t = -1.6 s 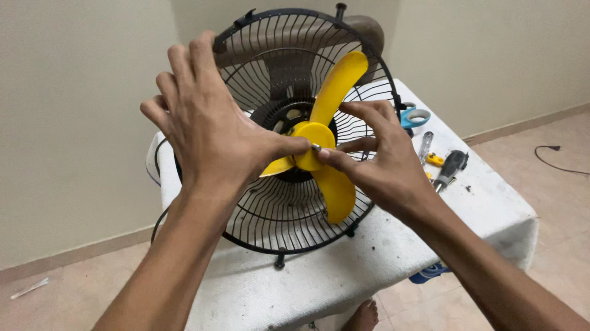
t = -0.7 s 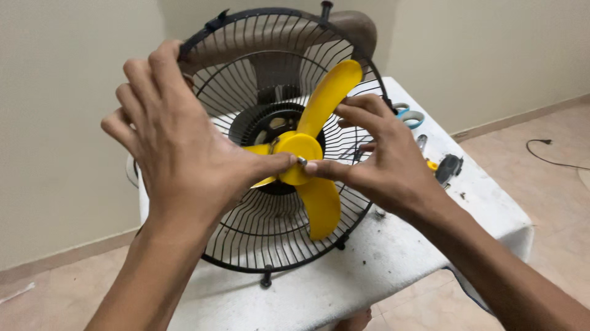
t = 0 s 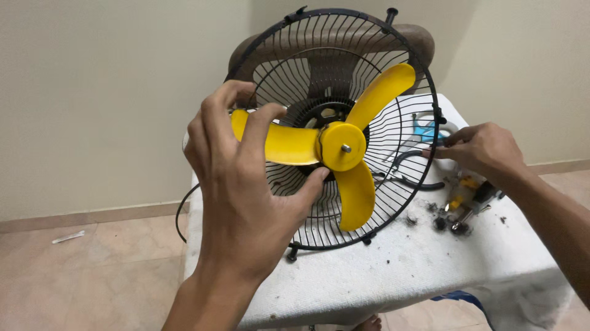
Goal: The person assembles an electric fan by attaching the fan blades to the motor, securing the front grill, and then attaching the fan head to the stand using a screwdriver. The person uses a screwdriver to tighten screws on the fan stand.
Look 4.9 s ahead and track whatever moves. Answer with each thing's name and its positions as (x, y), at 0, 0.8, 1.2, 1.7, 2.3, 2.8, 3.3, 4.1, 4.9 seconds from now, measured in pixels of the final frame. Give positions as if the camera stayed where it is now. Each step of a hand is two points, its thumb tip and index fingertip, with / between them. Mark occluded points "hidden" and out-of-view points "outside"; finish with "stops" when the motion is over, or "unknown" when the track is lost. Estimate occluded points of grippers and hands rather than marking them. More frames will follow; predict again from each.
round black blade cap: hidden (522, 118) (517, 150) (381, 161) (346, 151) (346, 151) stops
left hand: (324, 179)/(284, 117) (524, 129)/(492, 101) (537, 174)/(514, 142) (308, 112)/(270, 89) (286, 130)/(259, 123) stops
right hand: (431, 157)/(448, 150) (579, 113)/(488, 119) (557, 147)/(496, 146) (375, 179)/(380, 148) (334, 161)/(361, 142) (350, 126)/(357, 176) (337, 167)/(359, 135) (335, 165)/(352, 142) (331, 164)/(335, 136)

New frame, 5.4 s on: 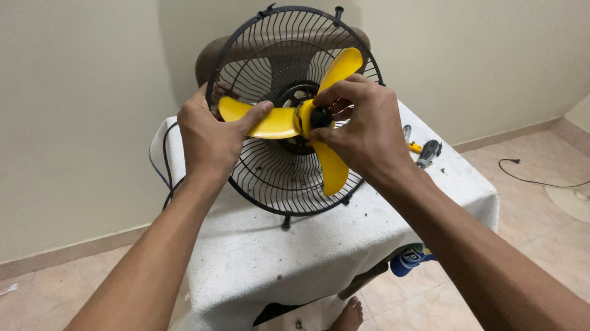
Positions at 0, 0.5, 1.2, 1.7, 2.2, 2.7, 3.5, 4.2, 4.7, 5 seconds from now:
left hand: (269, 105)/(248, 102) (271, 107)/(247, 104) (273, 105)/(250, 101) (271, 106)/(247, 101) (272, 108)/(246, 104) (271, 106)/(246, 108) (273, 106)/(245, 108) (273, 104)/(247, 106) (273, 100)/(208, 68) (295, 155)/(295, 180)
right hand: (305, 126)/(316, 88) (312, 110)/(336, 95) (301, 124)/(325, 84) (317, 119)/(340, 113) (314, 116)/(333, 122) (316, 115)/(342, 113) (312, 120)/(329, 95) (308, 115)/(321, 91) (315, 113)/(339, 112) (324, 123)/(332, 101)

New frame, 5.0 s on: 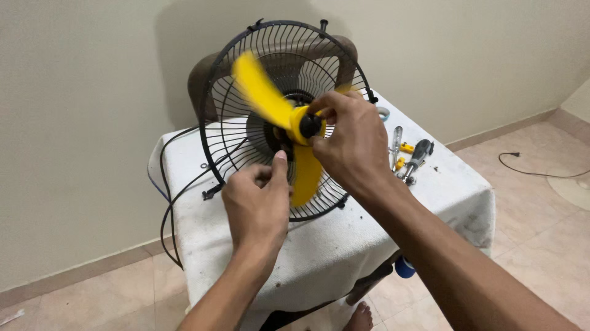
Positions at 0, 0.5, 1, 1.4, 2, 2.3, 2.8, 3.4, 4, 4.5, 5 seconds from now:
left hand: (283, 163)/(286, 187) (273, 137)/(283, 143) (276, 133)/(283, 139) (277, 136)/(285, 141) (276, 143)/(284, 146) (279, 135)/(286, 138) (281, 107)/(287, 114) (284, 96)/(288, 105) (302, 165)/(318, 174) (264, 102)/(258, 109) (266, 107)/(259, 116)
right hand: (308, 131)/(314, 109) (302, 130)/(317, 119) (301, 126)/(306, 112) (292, 121)/(311, 111) (296, 115)/(319, 145) (301, 125)/(325, 134) (310, 133)/(326, 122) (301, 134)/(321, 147) (299, 114)/(310, 145) (302, 117)/(322, 141) (307, 126)/(330, 134)

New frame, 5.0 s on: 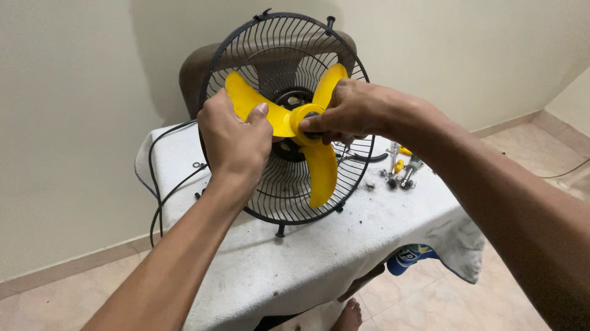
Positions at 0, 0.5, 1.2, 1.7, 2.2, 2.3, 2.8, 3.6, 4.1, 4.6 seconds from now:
round black blade cap: (313, 124) (317, 113) (304, 112) stops
left hand: (262, 106)/(254, 115) (273, 93)/(267, 95) (248, 105)/(247, 122) (63, 140)/(121, 155) (86, 127)/(144, 152) (90, 127)/(147, 152) (154, 128)/(194, 154) outside outside outside
right hand: (305, 126)/(329, 135) (309, 127)/(337, 126) (314, 171)/(335, 157) (348, 109)/(336, 155) (313, 121)/(326, 151) (335, 86)/(339, 123) (358, 111)/(365, 184) outside outside outside

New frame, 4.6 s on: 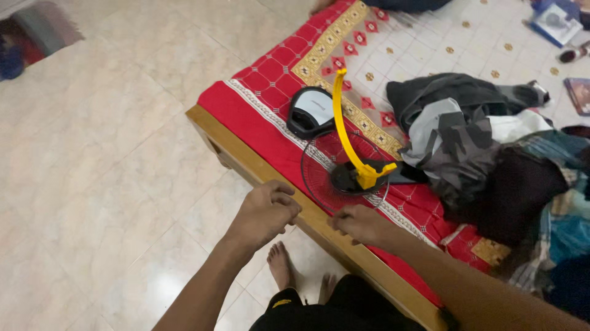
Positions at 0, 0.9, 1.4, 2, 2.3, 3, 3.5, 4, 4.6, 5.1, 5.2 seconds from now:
black front grill with logo: (345, 171) (343, 163) (299, 179) (268, 157) (235, 180) hidden hidden hidden hidden hidden hidden
yellow fan stand with black base: (364, 173) (366, 153) (361, 169) (388, 181) (385, 188) hidden hidden hidden hidden hidden hidden
left hand: (293, 209)/(291, 193) (319, 176)/(320, 176) (273, 197)/(270, 191) (244, 204)/(240, 198) (205, 242)/(208, 235) unknown
right hand: (328, 225)/(331, 226) (386, 160)/(380, 157) (381, 191)/(373, 178) (382, 217)/(391, 214) (326, 168)/(324, 137) unknown

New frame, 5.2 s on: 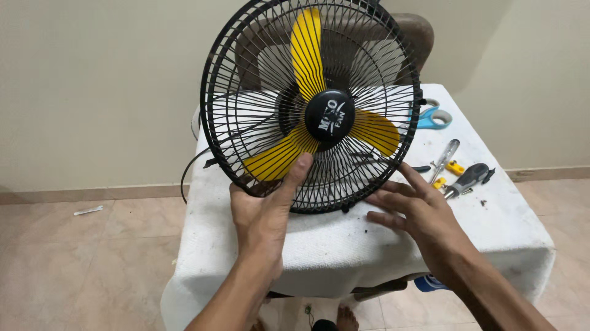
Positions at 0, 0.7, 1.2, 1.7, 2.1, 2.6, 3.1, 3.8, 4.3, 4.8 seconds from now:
black front grill with logo: (329, 116) (365, 97) (335, 99) (311, 114) (309, 113) (315, 114) (316, 113) (317, 120) stops
black fan motor with rear grill: (308, 108) (319, 105) stops
left hand: (311, 161)/(279, 155) (337, 137)/(272, 145) (306, 145)/(288, 136) (281, 159)/(232, 147) (268, 130)/(189, 111) (281, 124)/(228, 104) (280, 120)/(235, 108) (279, 122)/(229, 108) (282, 121)/(225, 102) (279, 121)/(215, 99)
right hand: (389, 190)/(399, 168) (351, 218)/(392, 174) (364, 217)/(394, 171) (397, 187)/(397, 161) (415, 162)/(439, 126) (405, 143)/(414, 125) (408, 143)/(417, 125) (440, 100)/(431, 100) (432, 106)/(424, 106) (430, 106)/(420, 109)

